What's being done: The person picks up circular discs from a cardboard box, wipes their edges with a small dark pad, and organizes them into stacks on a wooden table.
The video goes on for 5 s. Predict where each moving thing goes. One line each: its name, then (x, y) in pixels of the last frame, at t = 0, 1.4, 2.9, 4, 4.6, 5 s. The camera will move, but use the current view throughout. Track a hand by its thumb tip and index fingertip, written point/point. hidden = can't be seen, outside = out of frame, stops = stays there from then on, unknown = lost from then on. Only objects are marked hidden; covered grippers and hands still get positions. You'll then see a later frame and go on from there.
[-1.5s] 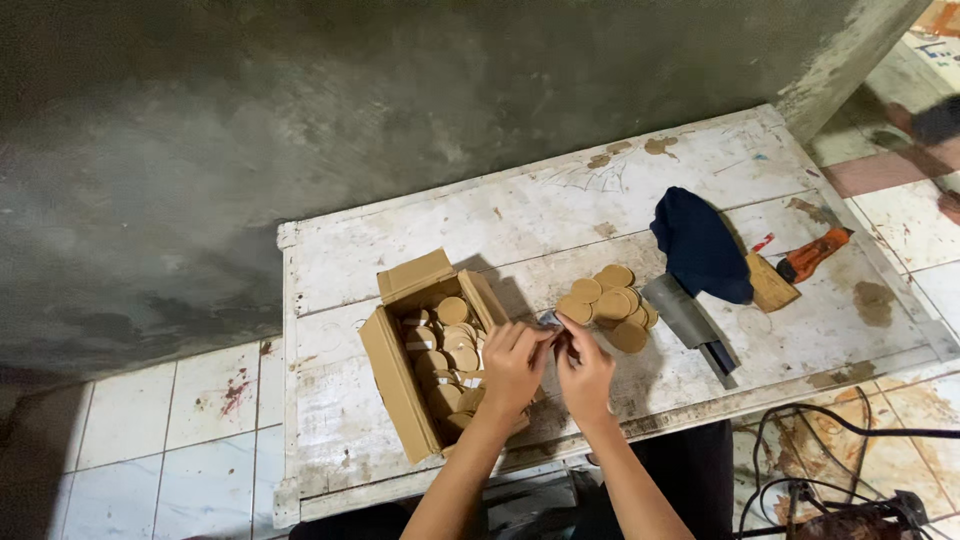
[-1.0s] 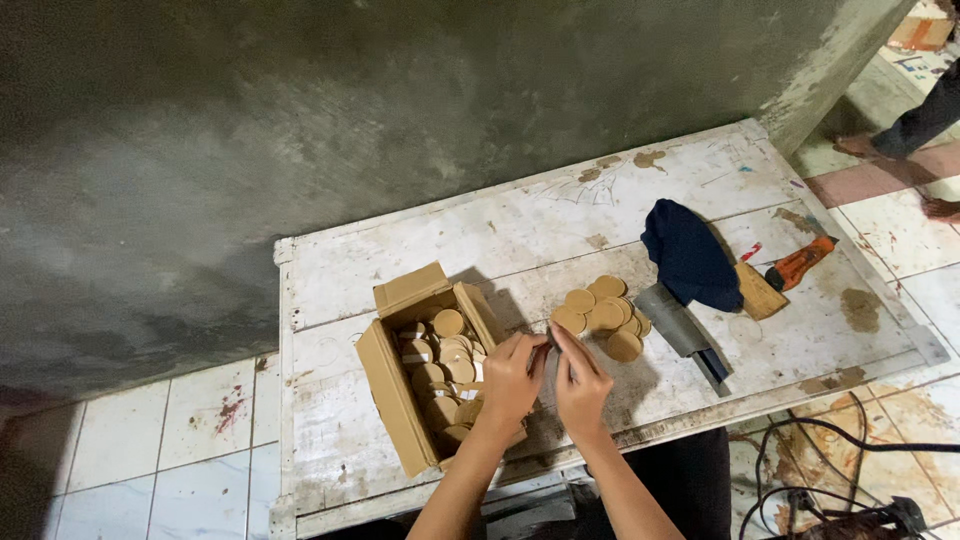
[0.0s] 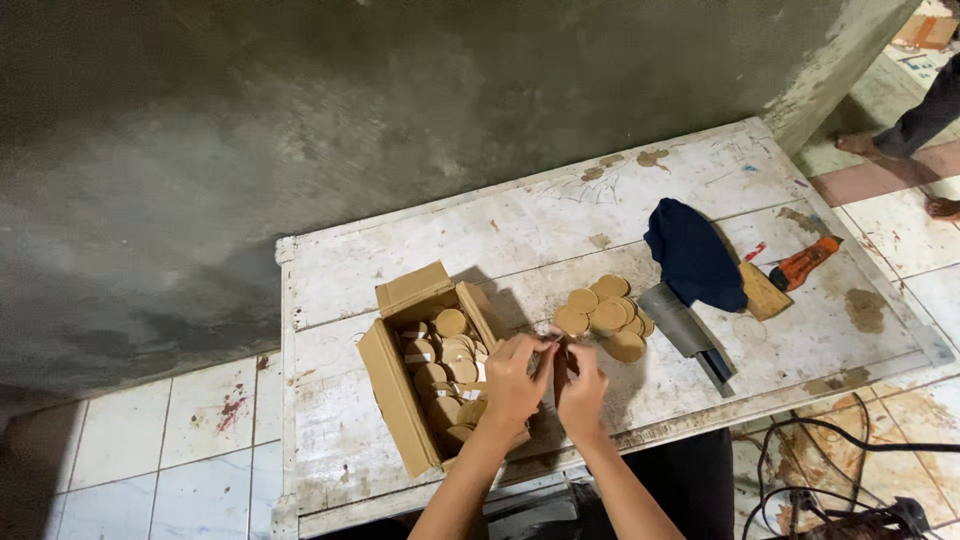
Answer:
right hand: (565, 351)/(557, 345) (568, 354)/(550, 326) (568, 354)/(569, 327) (570, 350)/(557, 327) (567, 353)/(566, 331) (553, 351)/(557, 327)

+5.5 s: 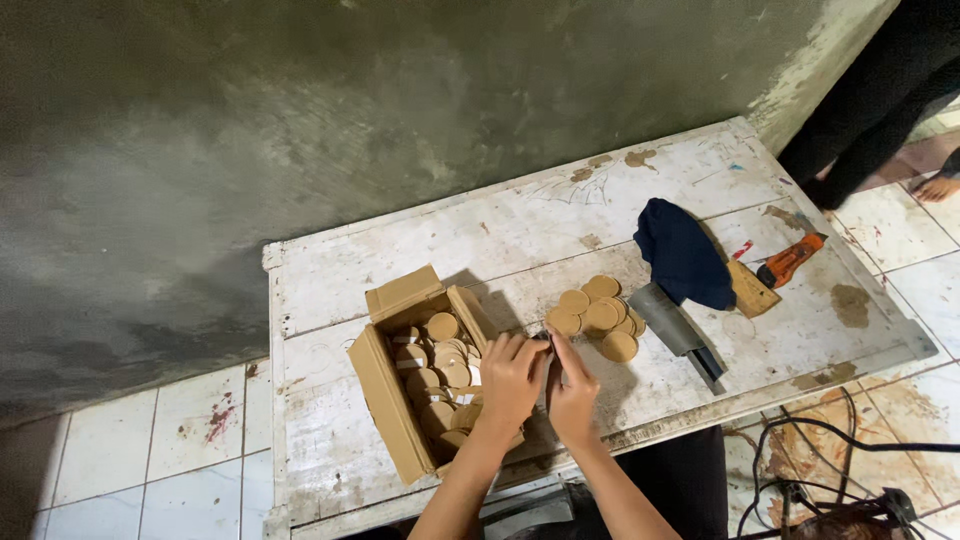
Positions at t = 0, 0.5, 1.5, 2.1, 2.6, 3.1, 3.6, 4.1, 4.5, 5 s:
right hand: (560, 352)/(548, 324) (562, 360)/(548, 329) (553, 353)/(550, 327) (561, 345)/(546, 322) (561, 346)/(542, 324) (559, 348)/(547, 323) (539, 361)/(531, 357) (553, 347)/(537, 327) (555, 357)/(557, 339) (553, 364)/(549, 338)

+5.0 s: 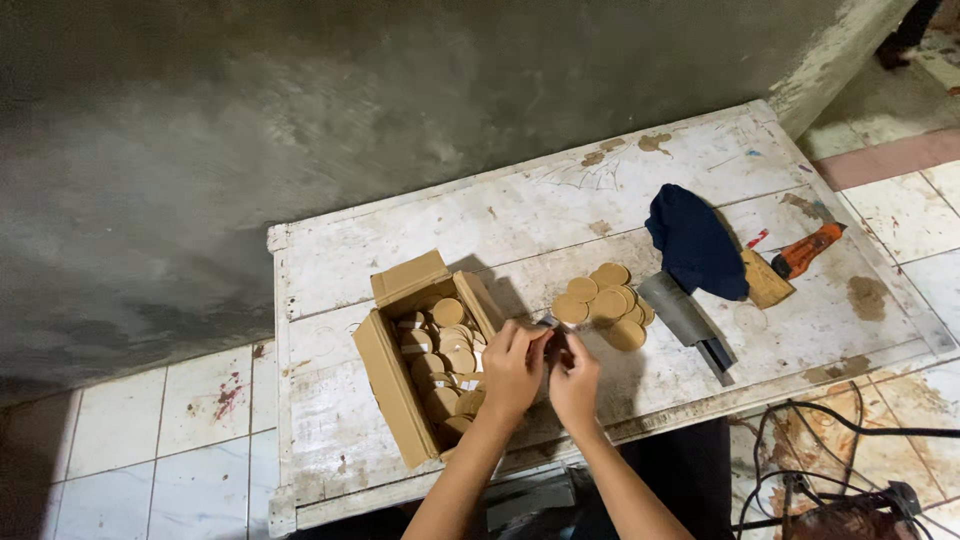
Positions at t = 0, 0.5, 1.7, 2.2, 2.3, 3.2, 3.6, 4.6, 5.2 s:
small dark gray pad: (552, 330) (549, 330) (550, 334) (555, 338) (554, 335) (568, 323) (568, 332) (586, 328) (581, 334)
round tan disc: (542, 339) (539, 341) (541, 343) (543, 341) (542, 340) (556, 336) (532, 326) (568, 286) (568, 286)
left hand: (547, 334)/(542, 336) (540, 341)/(537, 336) (543, 340)/(544, 336) (549, 332)/(545, 339) (548, 332)/(544, 337) (547, 341)/(542, 344) (532, 324)/(524, 344) (438, 337)/(430, 307) (434, 336)/(427, 298)
right hand: (559, 354)/(555, 328) (562, 341)/(550, 315) (568, 342)/(550, 315) (545, 349)/(539, 332) (543, 349)/(541, 333) (562, 335)/(562, 333) (571, 332)/(583, 331) (590, 318)/(595, 309) (586, 325)/(589, 320)

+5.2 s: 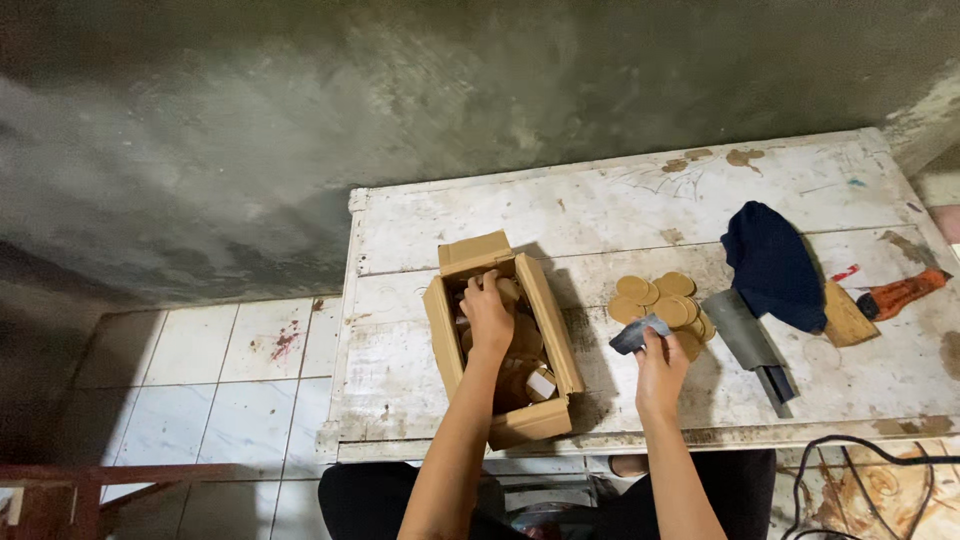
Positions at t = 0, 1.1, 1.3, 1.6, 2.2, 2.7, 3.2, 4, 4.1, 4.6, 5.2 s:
small dark gray pad: (639, 334) (640, 334) (631, 320) (610, 318) (615, 328) (618, 325) (613, 325) (623, 327) stops
round tan disc: (502, 291) (605, 324) (608, 322) (599, 328) (602, 334) (604, 332) (601, 333) (610, 331) stops
left hand: (493, 310)/(493, 273) (609, 325)/(614, 312) (604, 325)/(609, 316) (601, 331)/(604, 324) (605, 334)/(607, 327) (607, 331)/(609, 326) (601, 336)/(603, 324) (612, 328)/(614, 325) stops
right hand: (646, 327)/(650, 322) (630, 326)/(639, 335) (626, 325)/(632, 322) (624, 324)/(603, 303) (628, 332)/(611, 307) (633, 332)/(617, 306) (626, 334)/(608, 309) (634, 336)/(627, 304) (622, 349)/(626, 329) (625, 333)/(619, 311) (619, 336)/(615, 313)

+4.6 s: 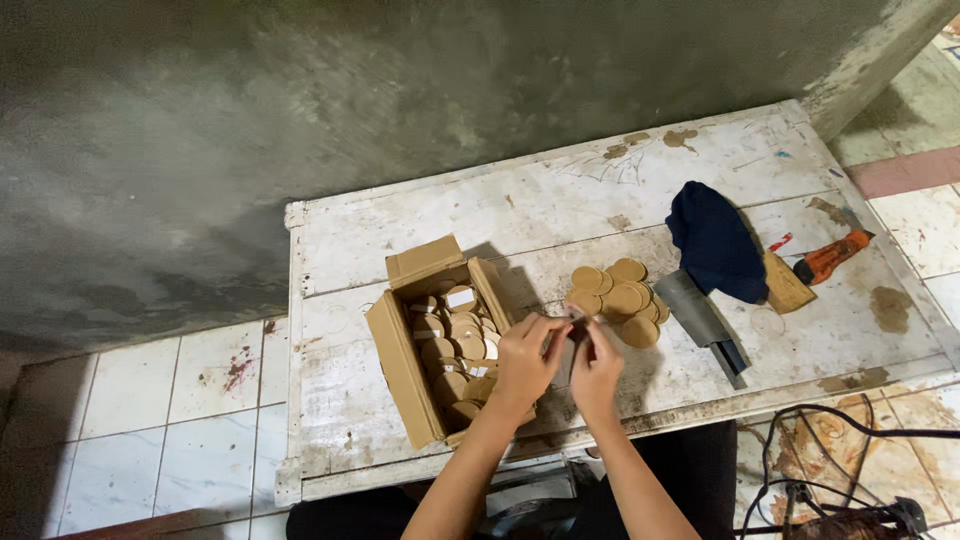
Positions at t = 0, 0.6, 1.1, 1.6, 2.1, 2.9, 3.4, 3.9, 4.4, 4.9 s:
left hand: (564, 328)/(564, 325) (566, 326)/(562, 323) (565, 327)/(563, 324) (569, 331)/(566, 330) (572, 328)/(567, 326) (565, 333)/(563, 331) (568, 329)/(567, 332) (569, 326)/(568, 326) (560, 324)/(561, 320) (558, 317)/(547, 312)

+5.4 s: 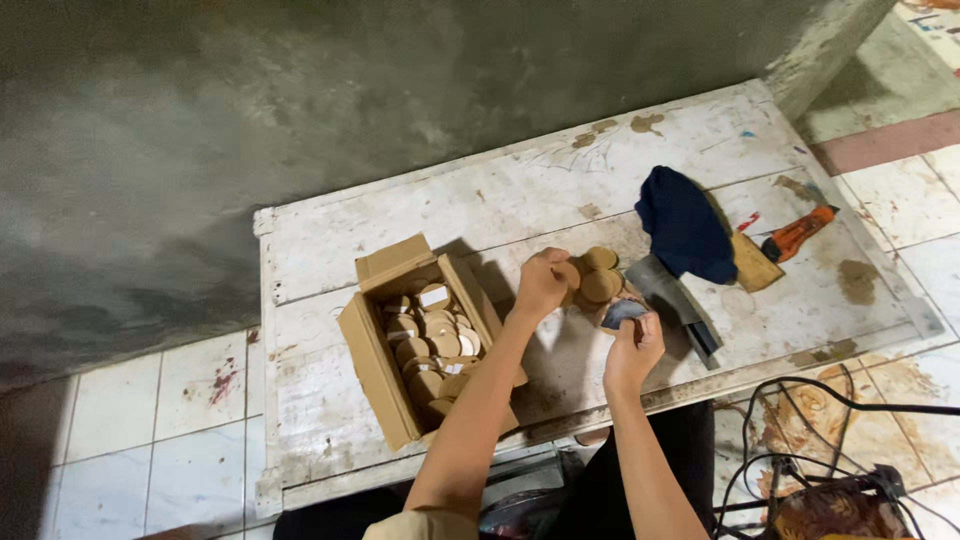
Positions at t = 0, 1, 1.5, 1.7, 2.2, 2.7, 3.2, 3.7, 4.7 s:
small dark gray pad: (624, 314) (600, 315) (591, 316) (583, 317) (571, 322) (545, 325) (543, 316) stops
round tan disc: hidden hidden (425, 329) (429, 325) (508, 304) (526, 305) (522, 304) (537, 300) (537, 322)
left hand: (560, 269)/(568, 259) (434, 338)/(427, 318) (443, 345)/(431, 335) (440, 322)/(427, 321) (500, 302)/(508, 301) (531, 307)/(518, 290) (522, 305)/(506, 292) (535, 309)/(526, 302) (551, 317)/(545, 310)
right hand: (625, 330)/(624, 323) (605, 330)/(602, 324) (588, 318)/(588, 312) (578, 312)/(584, 312) (567, 316)/(570, 310) (555, 314)/(545, 285) (546, 323)/(543, 296) (558, 319)/(555, 289) (554, 323)/(556, 298)

